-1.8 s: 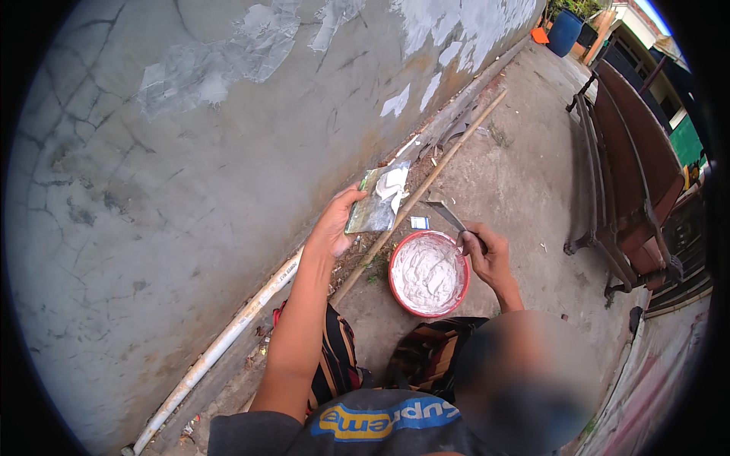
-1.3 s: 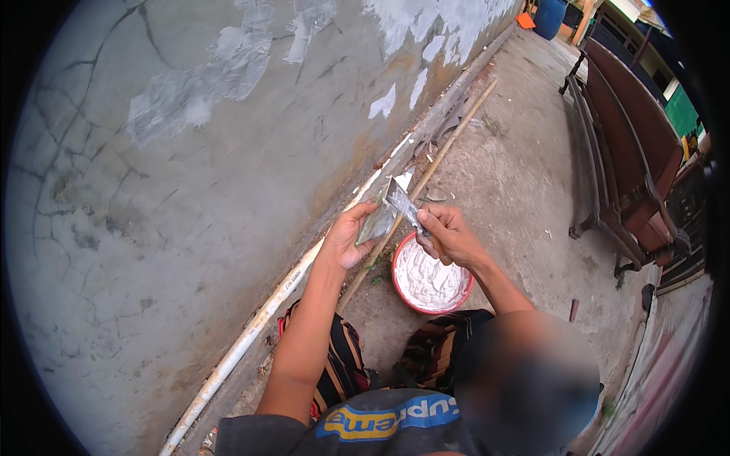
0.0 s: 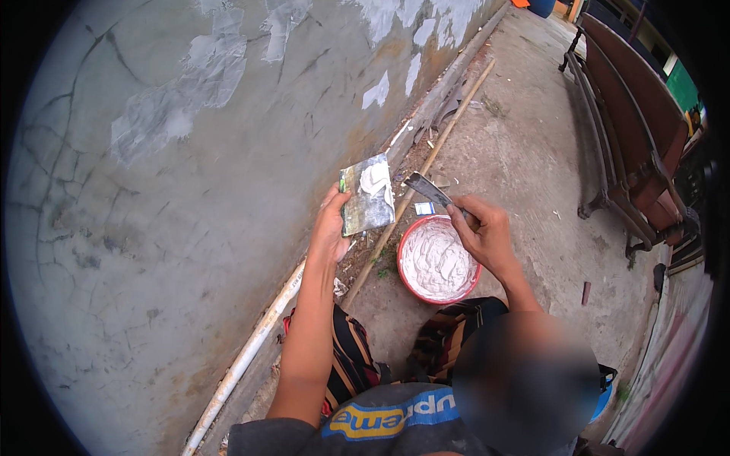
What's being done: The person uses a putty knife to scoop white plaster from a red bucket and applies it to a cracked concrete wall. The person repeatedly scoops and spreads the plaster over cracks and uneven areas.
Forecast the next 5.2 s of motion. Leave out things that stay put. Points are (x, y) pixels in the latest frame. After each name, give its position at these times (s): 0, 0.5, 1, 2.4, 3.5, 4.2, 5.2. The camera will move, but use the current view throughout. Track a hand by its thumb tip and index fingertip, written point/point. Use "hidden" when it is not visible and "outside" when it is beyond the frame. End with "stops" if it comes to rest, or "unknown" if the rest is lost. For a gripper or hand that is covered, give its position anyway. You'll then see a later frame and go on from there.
rectangular metal plaster plate: (367, 196) (370, 195) (392, 209) (386, 208) (379, 202) (388, 222) (392, 214)
putty knife with yellow handle: (439, 198) (434, 210) (438, 197) (465, 181) (452, 187) (442, 197) (425, 215)
left hand: (350, 192)/(357, 177) (349, 190)/(355, 175) (384, 204)/(409, 196) (373, 205)/(385, 195) (365, 199)/(377, 187) (370, 207)/(365, 191) (376, 200)/(367, 189)
right hand: (449, 213)/(448, 205) (444, 216)/(444, 212) (442, 188)/(442, 214) (463, 191)/(455, 194) (474, 202)/(460, 183) (462, 199)/(461, 195) (444, 218)/(448, 216)

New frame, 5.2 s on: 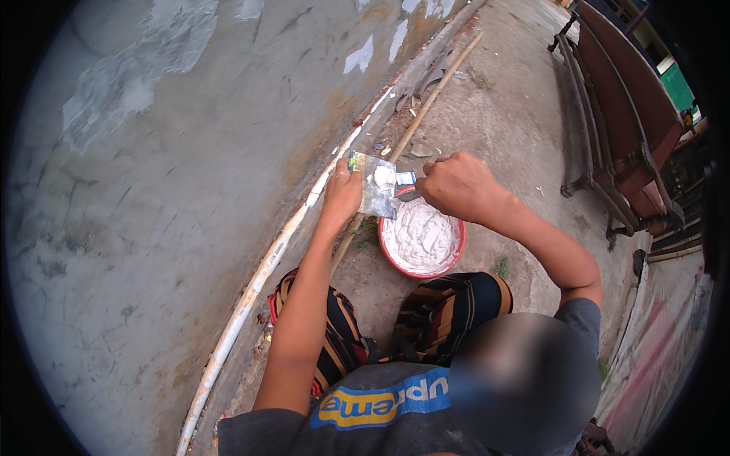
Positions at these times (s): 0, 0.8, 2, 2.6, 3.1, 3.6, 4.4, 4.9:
rectangular metal plaster plate: (374, 186) (345, 160) (247, 236) (237, 261) (224, 265) (220, 262) (225, 264) (226, 262)
putty knife with yellow handle: (412, 188) (422, 83) (235, 37) (230, 4) (191, 108) (212, 103) (288, 58) (234, 49)
left hand: (357, 171)/(346, 158) (329, 163)/(323, 152) (231, 250)/(231, 230) (214, 280)/(217, 253) (204, 285)/(207, 259) (202, 285)/(211, 258) (199, 286)/(216, 260) (201, 284)/(219, 260)
right hand: (432, 191)/(437, 190) (433, 88)/(413, 74) (246, 69)/(237, 37) (249, 40)/(243, 20) (220, 112)/(209, 88) (233, 121)/(224, 95) (291, 72)/(284, 56) (239, 67)/(237, 45)

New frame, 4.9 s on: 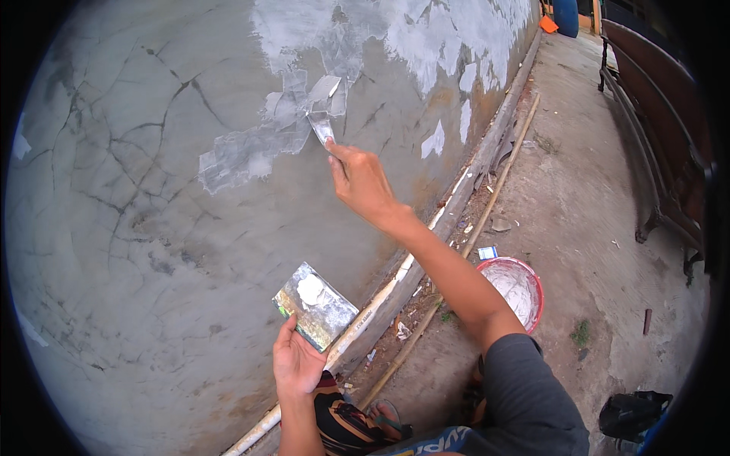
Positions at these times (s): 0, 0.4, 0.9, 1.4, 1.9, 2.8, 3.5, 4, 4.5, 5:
putty knife with yellow handle: (327, 139) (354, 83) (348, 85) (339, 99) (351, 89) (338, 125) (345, 134) (344, 144) (348, 154) (341, 156)
right hand: (332, 153)/(329, 136) (367, 93)/(365, 88) (354, 99)/(354, 93) (337, 118)/(337, 105) (356, 100)/(356, 91) (338, 148)/(338, 131) (353, 145)/(351, 136) (354, 148)/(352, 137) (355, 162)/(351, 150) (346, 170)/(344, 152)

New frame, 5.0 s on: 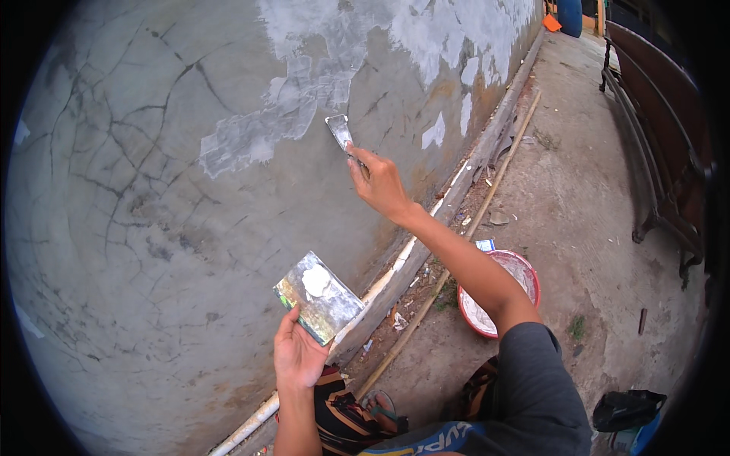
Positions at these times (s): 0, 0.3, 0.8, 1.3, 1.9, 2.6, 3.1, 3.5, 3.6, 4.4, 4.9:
putty knife with yellow handle: (347, 144) (354, 111) (357, 110) (368, 91) (375, 100) (361, 108) (367, 92) (383, 108) (371, 88) (364, 90) (370, 75)
right hand: (352, 158)/(350, 140) (356, 132)/(355, 119) (365, 128)/(363, 111) (387, 106)/(371, 93) (392, 115)/(379, 102) (376, 123)/(365, 111) (376, 109)/(371, 94) (393, 122)/(387, 108) (383, 105)/(377, 93) (371, 105)/(365, 91) (377, 85)/(371, 74)

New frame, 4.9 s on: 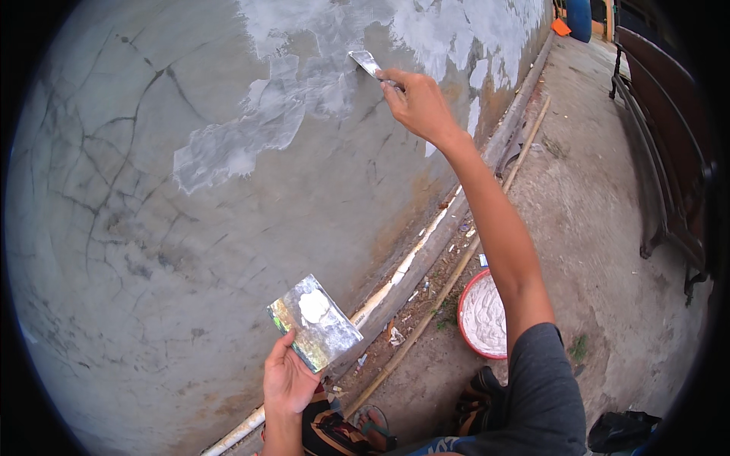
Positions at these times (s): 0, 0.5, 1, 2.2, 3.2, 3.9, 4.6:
rectangular metal plaster plate: (315, 323) (314, 323) (314, 323) (317, 320) (299, 319) (321, 341) (298, 343)
putty knife with yellow handle: (378, 74) (370, 75) (373, 87) (377, 134) (374, 318) (387, 319) (361, 321)
left hand: (286, 333)/(307, 316) (284, 335)/(306, 318) (284, 334)/(306, 318) (290, 332)/(309, 317) (284, 324)/(298, 316) (298, 341)/(312, 321) (288, 350)/(301, 344)
right hand: (385, 86)/(379, 74) (377, 90)/(372, 76) (380, 103)/(376, 91) (387, 148)/(376, 140) (405, 315)/(376, 312) (389, 308)/(390, 320) (386, 322)/(361, 322)

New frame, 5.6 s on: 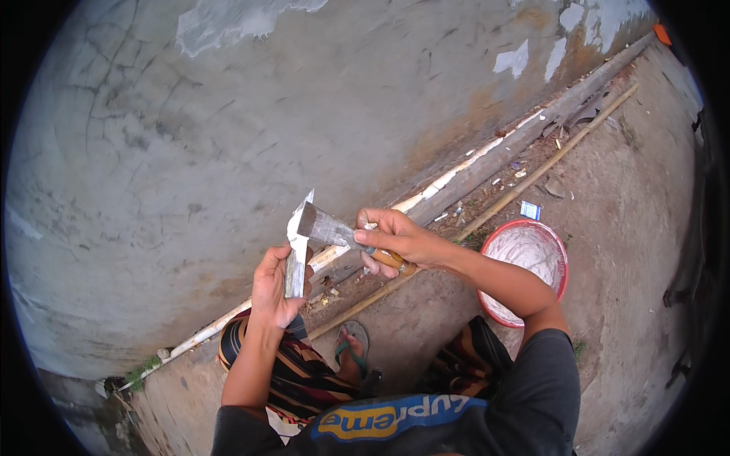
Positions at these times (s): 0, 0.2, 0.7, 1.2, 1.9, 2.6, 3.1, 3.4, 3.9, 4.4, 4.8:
rectangular metal plaster plate: (300, 245) (303, 238) (337, 257) (342, 259) (329, 250) (291, 236) (277, 240) (282, 244) (281, 246) (283, 250) (289, 244)
putty knife with yellow handle: (351, 238) (395, 219) (390, 226) (379, 250) (430, 156) (424, 162) (369, 152) (415, 143) (410, 146) (403, 169) (403, 173)
left hand: (288, 242)/(299, 239) (283, 238)/(295, 227) (320, 248)/(327, 236) (327, 247)/(335, 243) (310, 246)/(320, 234) (253, 239)/(277, 222) (241, 244)/(265, 228) (244, 246)/(269, 230) (242, 251)/(269, 233) (244, 251)/(270, 235) (251, 247)/(278, 232)
right hand: (359, 231)/(363, 238) (403, 221)/(400, 212) (419, 224)/(412, 217) (408, 248)/(404, 242) (452, 163)/(432, 153) (419, 178)/(426, 159) (359, 177)/(369, 153) (406, 161)/(411, 145) (403, 169)/(406, 149) (405, 187)/(403, 166) (409, 189)/(406, 170)

